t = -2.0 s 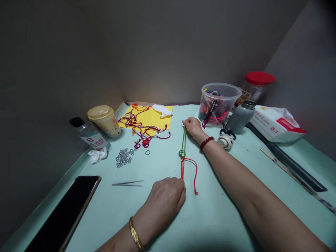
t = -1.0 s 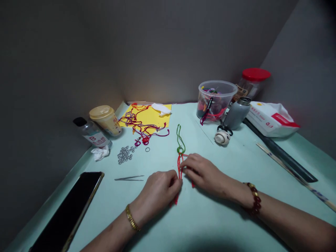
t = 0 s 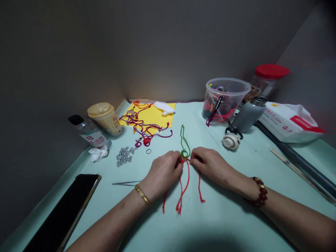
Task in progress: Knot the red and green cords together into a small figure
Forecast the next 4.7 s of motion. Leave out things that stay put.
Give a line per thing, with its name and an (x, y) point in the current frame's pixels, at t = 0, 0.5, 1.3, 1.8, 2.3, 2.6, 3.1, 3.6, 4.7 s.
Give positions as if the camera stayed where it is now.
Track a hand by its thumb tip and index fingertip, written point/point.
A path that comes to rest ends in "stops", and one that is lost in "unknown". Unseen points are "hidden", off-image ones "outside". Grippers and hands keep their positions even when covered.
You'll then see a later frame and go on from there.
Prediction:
left hand: (180, 163)/(181, 165) (181, 160)/(179, 167) (171, 173)/(176, 174) (185, 192)/(181, 193) (184, 193)/(182, 200) (185, 194)/(184, 202) (184, 199)/(191, 201) (185, 197)/(190, 194) (177, 160)/(178, 163)
right hand: (194, 159)/(194, 164) (195, 160)/(195, 164) (196, 172)/(197, 177) (200, 191)/(204, 191) (195, 187)/(197, 195) (196, 197)/(188, 202) (198, 194)/(199, 201) (210, 187)/(211, 189) (190, 159)/(194, 164)

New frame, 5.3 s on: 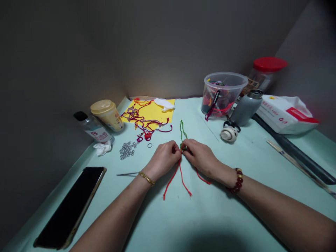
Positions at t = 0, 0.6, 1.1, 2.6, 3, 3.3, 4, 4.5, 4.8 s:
right hand: (186, 152)/(182, 151) (184, 152)/(180, 153) (182, 151)/(181, 154) (189, 152)/(187, 154) stops

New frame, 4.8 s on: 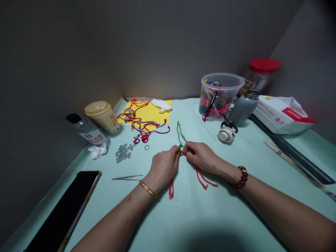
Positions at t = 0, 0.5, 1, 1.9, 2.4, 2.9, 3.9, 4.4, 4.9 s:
left hand: (178, 154)/(178, 155) (175, 157)/(179, 157) (180, 158)/(177, 159) (186, 165)/(185, 168) (184, 164)/(185, 169) (186, 164)/(185, 169) (175, 156)/(177, 160) (179, 161)/(174, 165) (176, 166)/(173, 168)
right hand: (190, 153)/(186, 156) (191, 154)/(185, 157) (194, 143)/(193, 148) (178, 134)/(179, 136) (179, 131)/(179, 132) (180, 132)/(182, 134) (184, 154)/(180, 155) (193, 164)/(195, 167) (198, 166)/(199, 171)

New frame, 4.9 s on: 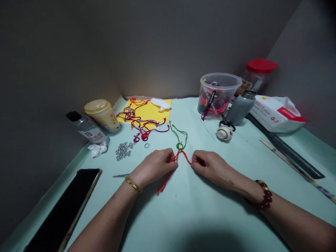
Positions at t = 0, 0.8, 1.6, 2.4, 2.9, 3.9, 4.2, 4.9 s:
left hand: (176, 163)/(172, 165) (175, 164)/(170, 167) (177, 150)/(177, 154) (178, 151)/(179, 151) stops
right hand: (196, 164)/(198, 168) (198, 170)/(202, 174) (189, 151)/(190, 152) (189, 150)/(187, 153) (189, 150)/(185, 154) stops

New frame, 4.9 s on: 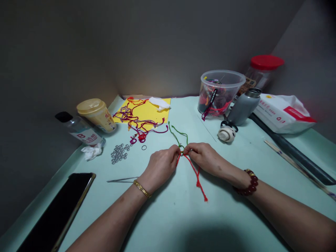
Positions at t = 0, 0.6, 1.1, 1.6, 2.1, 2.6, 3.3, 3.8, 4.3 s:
left hand: (177, 154)/(178, 156) (177, 154)/(179, 155) (177, 154)/(178, 155) (179, 154)/(178, 156) (178, 153)/(178, 156) (177, 154)/(179, 156) (167, 156)/(168, 159) (161, 175)/(160, 175) (185, 185)/(164, 184)
right hand: (192, 153)/(184, 157) (191, 154)/(195, 159) (212, 156)/(217, 163) (187, 152)/(188, 157) (189, 154)/(187, 156) (188, 153)/(186, 157) (206, 160)/(202, 164) (207, 165)/(207, 170) (200, 185)/(203, 189)

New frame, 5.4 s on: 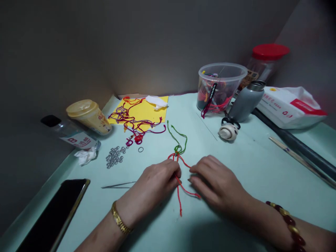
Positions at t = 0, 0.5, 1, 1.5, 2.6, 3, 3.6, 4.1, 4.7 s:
left hand: (175, 177)/(178, 181) (176, 181)/(175, 182) (174, 181)/(174, 182) (173, 180)/(175, 183) (180, 188)/(186, 193) (185, 189)/(185, 194) (188, 175)/(188, 181) (204, 205)/(188, 198) (187, 184)/(188, 187)
right hand: (192, 179)/(191, 181) (190, 145)/(193, 151) (165, 134)/(167, 137) (162, 134)/(165, 137) (199, 170)/(203, 178) (199, 176)/(205, 184) (206, 179)/(213, 187) (207, 180)/(209, 185) (211, 178)/(213, 180)

